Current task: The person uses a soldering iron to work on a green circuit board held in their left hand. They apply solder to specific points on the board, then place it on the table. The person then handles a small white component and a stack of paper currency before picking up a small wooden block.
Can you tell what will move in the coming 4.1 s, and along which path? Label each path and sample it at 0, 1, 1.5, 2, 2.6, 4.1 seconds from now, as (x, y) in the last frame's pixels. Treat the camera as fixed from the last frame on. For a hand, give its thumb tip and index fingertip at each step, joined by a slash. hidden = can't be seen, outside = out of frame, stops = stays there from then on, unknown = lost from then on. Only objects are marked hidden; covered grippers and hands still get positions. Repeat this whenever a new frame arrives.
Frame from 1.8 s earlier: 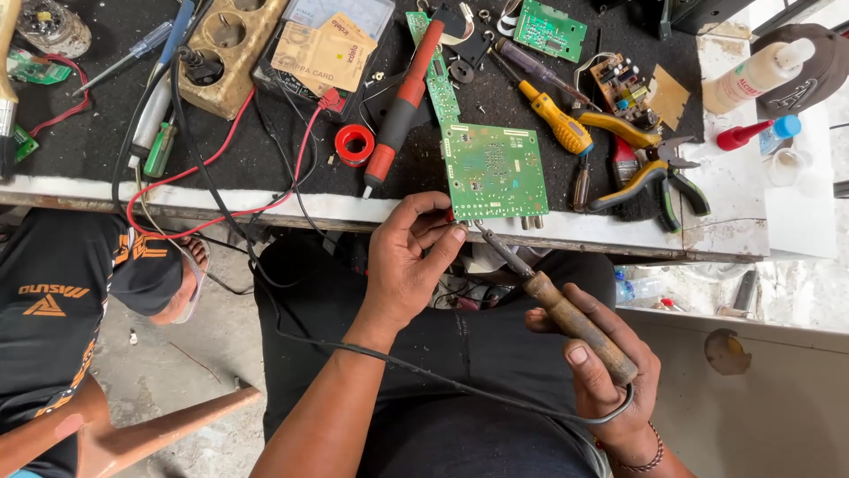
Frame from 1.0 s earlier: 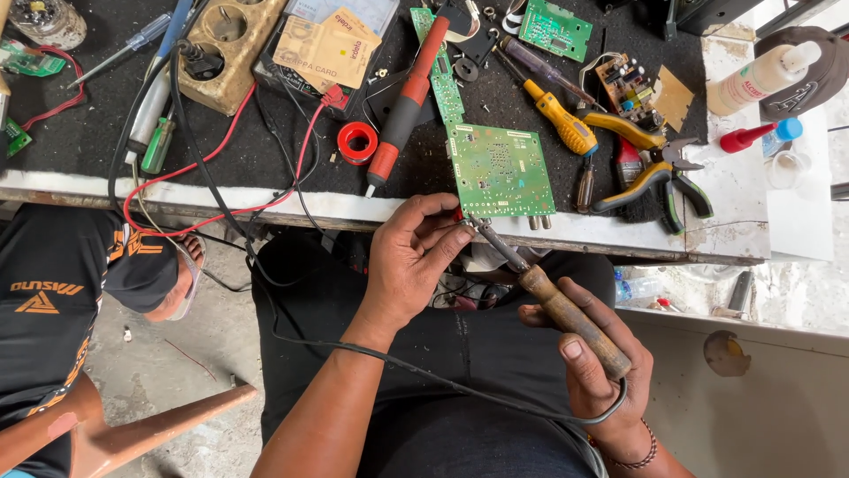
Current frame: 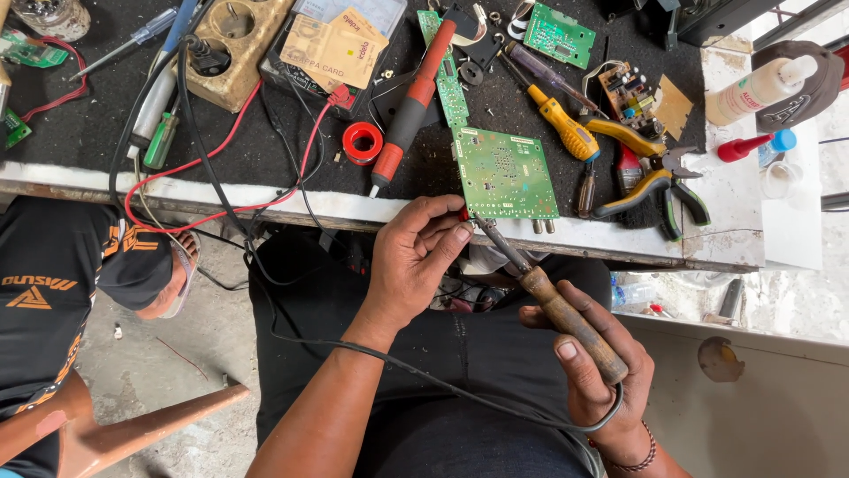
large green circuit board with jacks: (507, 175) (501, 176) (509, 179) (526, 175) (532, 187) (531, 171)
wooden-handled soldering iron: (550, 300) (601, 289) (581, 211) (590, 183) (600, 211) (600, 178)
left hand: (465, 233)/(464, 204) (465, 237)/(463, 209) (508, 247)/(489, 208) (541, 242)/(534, 210) (498, 236)/(488, 214) (550, 228)/(533, 196)
right hand: (561, 341)/(567, 284) (617, 341)/(631, 279) (534, 268)/(571, 232) (547, 234)/(591, 201) (574, 259)/(593, 235) (563, 232)/(599, 210)

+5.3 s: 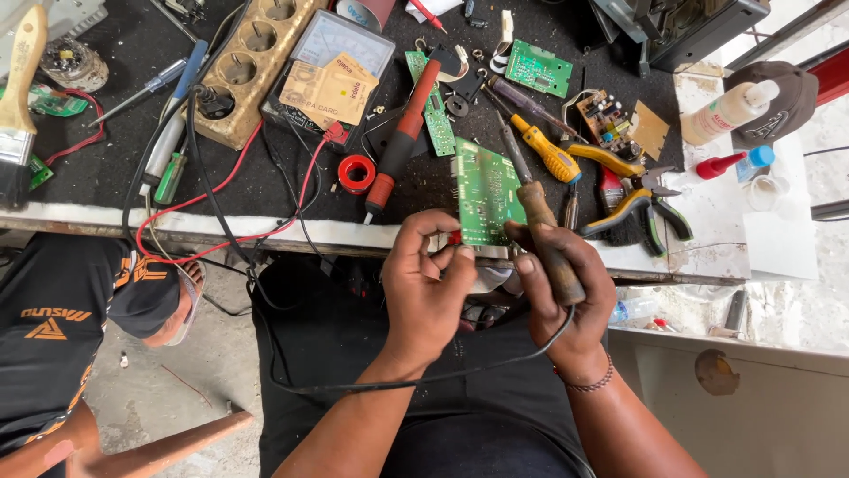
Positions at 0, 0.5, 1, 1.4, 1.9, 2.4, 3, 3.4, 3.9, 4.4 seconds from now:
large green circuit board with jacks: (488, 194) (479, 206) stops
wooden-handled soldering iron: (539, 212) (565, 298) (542, 329) (536, 328) (542, 328) (541, 330) (537, 328) (534, 330) stops
left hand: (463, 252)/(454, 228) (452, 257)/(442, 243) (450, 262)/(439, 248) (454, 270)/(446, 255) (452, 268)/(445, 244) stops
right hand: (526, 254)/(537, 230) (585, 361)/(581, 310) (564, 376)/(558, 314) (561, 372)/(551, 313) (566, 372)/(558, 313) (564, 375)/(555, 315) (562, 373)/(556, 312) (555, 377)/(551, 314) stops

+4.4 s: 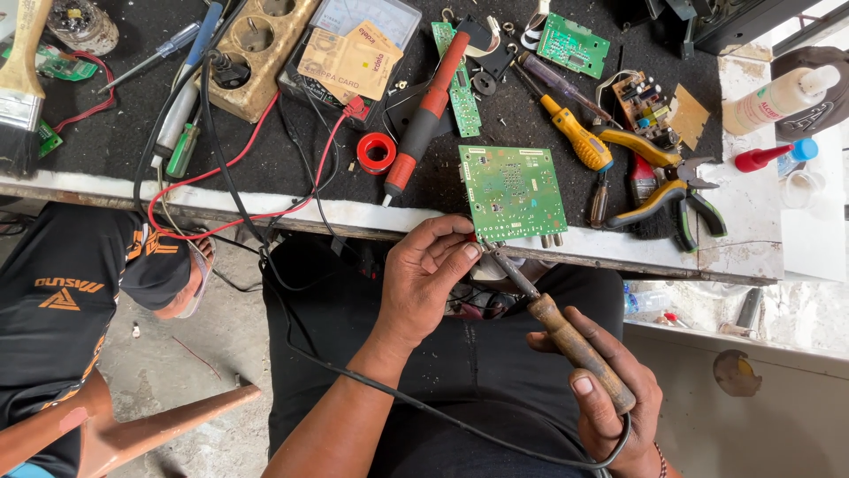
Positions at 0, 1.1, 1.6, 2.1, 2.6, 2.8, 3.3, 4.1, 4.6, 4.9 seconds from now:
large green circuit board with jacks: (513, 193) (509, 194) (499, 185) (511, 177) (540, 183) (544, 184) (546, 173) (554, 164) (514, 154) (520, 147)
wooden-handled soldering iron: (557, 327) (586, 322) (614, 257) (635, 262) (654, 216) (643, 184) (636, 169) (635, 167) (603, 169) (595, 164)
left hand: (473, 251)/(472, 230) (480, 253)/(478, 237) (522, 250)/(503, 225) (528, 226)/(521, 218) (562, 230)/(551, 219) (557, 238)/(553, 216) (554, 231)/(558, 215) (562, 224)/(577, 176) (548, 201)/(531, 123) (547, 173)/(526, 111)
right hand: (577, 375)/(575, 309) (600, 374)/(607, 310) (591, 323)/(623, 286) (624, 325)/(643, 284) (621, 282)/(655, 247) (591, 250)/(638, 213) (581, 233)/(629, 194) (583, 231)/(629, 189) (549, 243)/(596, 194) (546, 225)/(593, 188)

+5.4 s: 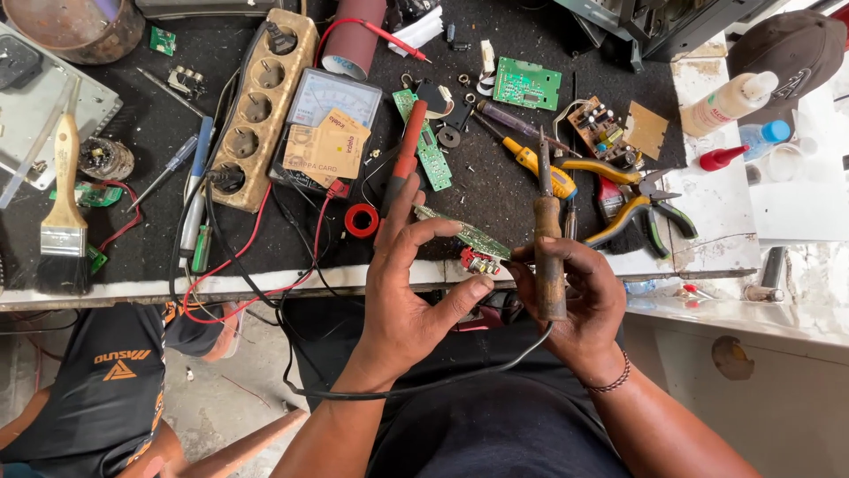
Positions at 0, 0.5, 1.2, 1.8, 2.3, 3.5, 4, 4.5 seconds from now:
large green circuit board with jacks: (470, 238) (466, 235) (463, 226) (470, 222) (465, 220) (442, 246) stops
wooden-handled soldering iron: (548, 226) (544, 224) (543, 225) (541, 230) (537, 227) (494, 260) stops
left hand: (485, 281)/(459, 232) (484, 276)/(453, 230) (479, 258)/(442, 231) (497, 262)/(466, 251) (485, 260)/(460, 248) (447, 299)/(419, 285) (446, 299)/(413, 291) (442, 300)/(417, 278)
right hand: (516, 271)/(544, 246) (513, 268)/(542, 246) (515, 270)/(541, 245) (515, 272)/(542, 251) (510, 269)/(539, 246) (471, 302)/(488, 284) (469, 301)/(486, 283) (477, 305)/(494, 281)

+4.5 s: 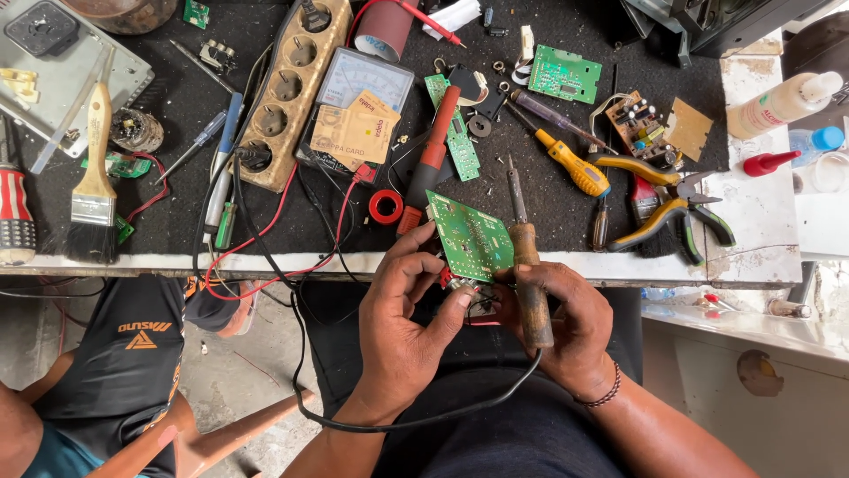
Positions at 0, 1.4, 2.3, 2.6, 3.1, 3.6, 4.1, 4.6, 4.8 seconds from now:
large green circuit board with jacks: (470, 239) (490, 214) (470, 242) (493, 225) (494, 219) (494, 227) stops
wooden-handled soldering iron: (527, 252) (567, 227) (553, 271) (551, 233) (551, 221) (555, 229) (570, 316) (566, 336) (564, 338)
left hand: (468, 293)/(443, 269) (519, 259)/(490, 239) (453, 290)/(438, 262) (465, 263)/(454, 238) (480, 270)/(467, 246) (489, 280)/(462, 257) (485, 286)/(460, 259) stops
right hand: (501, 300)/(522, 277) (539, 268)/(567, 249) (539, 326)/(544, 309) (506, 293)/(535, 263) (525, 263)/(540, 245) (527, 270)/(544, 249) (573, 357)/(579, 303) (578, 372)/(575, 321) (576, 375)/(572, 322)

